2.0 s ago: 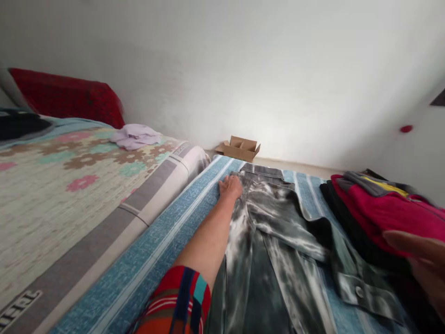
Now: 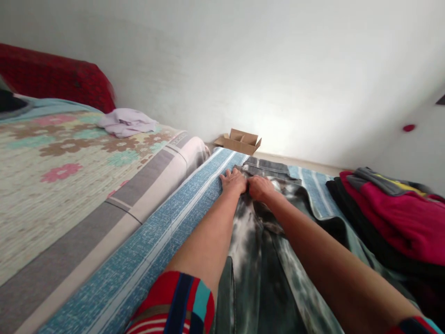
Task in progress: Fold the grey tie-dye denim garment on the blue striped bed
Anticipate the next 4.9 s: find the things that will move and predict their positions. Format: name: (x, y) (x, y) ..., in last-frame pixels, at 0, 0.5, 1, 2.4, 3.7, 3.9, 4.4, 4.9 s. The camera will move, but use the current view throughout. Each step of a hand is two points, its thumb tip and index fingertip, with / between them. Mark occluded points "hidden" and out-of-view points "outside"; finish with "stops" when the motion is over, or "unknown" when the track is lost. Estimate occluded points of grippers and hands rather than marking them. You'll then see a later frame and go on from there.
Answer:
grey tie-dye denim jacket: (268, 243) (256, 241) stops
right hand: (251, 185)/(249, 188) (301, 304)/(291, 289) (299, 306)/(288, 293) (302, 310)/(290, 297) (308, 314)/(290, 301) (308, 313)/(291, 301) (309, 313)/(292, 305) (312, 297)/(298, 291)

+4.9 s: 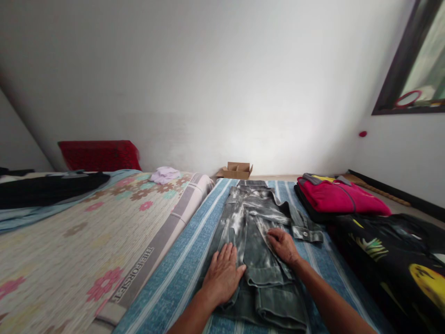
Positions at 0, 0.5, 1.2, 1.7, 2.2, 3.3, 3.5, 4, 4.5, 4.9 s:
grey tie-dye denim jacket: (253, 232) (253, 232) (261, 231) (263, 231) (262, 233) (261, 237) (261, 235) (257, 235) (256, 232) (255, 232)
left hand: (244, 266)/(236, 248) (245, 267)/(239, 252) (246, 266)/(242, 255) (245, 269)/(243, 254) (237, 280)/(237, 267) (245, 309)/(242, 285) (245, 309)/(242, 284) (236, 307)/(237, 284) (233, 308)/(235, 282) (230, 306)/(235, 280)
right hand: (271, 235)/(267, 237) (302, 240)/(304, 238) (305, 240)/(307, 235) (305, 240)/(308, 235) (305, 240)/(306, 238) (309, 237)/(306, 234) (311, 237)/(305, 233) (307, 232)/(307, 236) (306, 232)/(305, 233) (306, 231)/(302, 233)

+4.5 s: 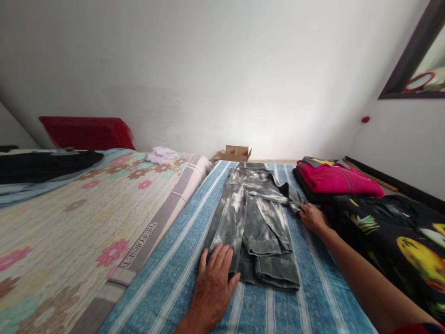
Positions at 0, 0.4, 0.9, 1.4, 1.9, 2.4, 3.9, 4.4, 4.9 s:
grey tie-dye denim jacket: (252, 212) (251, 211) (248, 212) (250, 212) (249, 213) (250, 212) (243, 207) stops
left hand: (232, 273)/(234, 252) (229, 271)/(234, 251) (227, 275)/(233, 252) (213, 228)/(218, 227) (219, 214)/(219, 221) (217, 222)/(215, 220) (242, 239)/(245, 237) unknown
right hand: (300, 211)/(299, 212) (300, 210)/(297, 211) (295, 180)/(293, 188) (232, 203)/(231, 211) (218, 225)/(219, 229) (219, 237)/(221, 237) (234, 246)/(230, 242) unknown

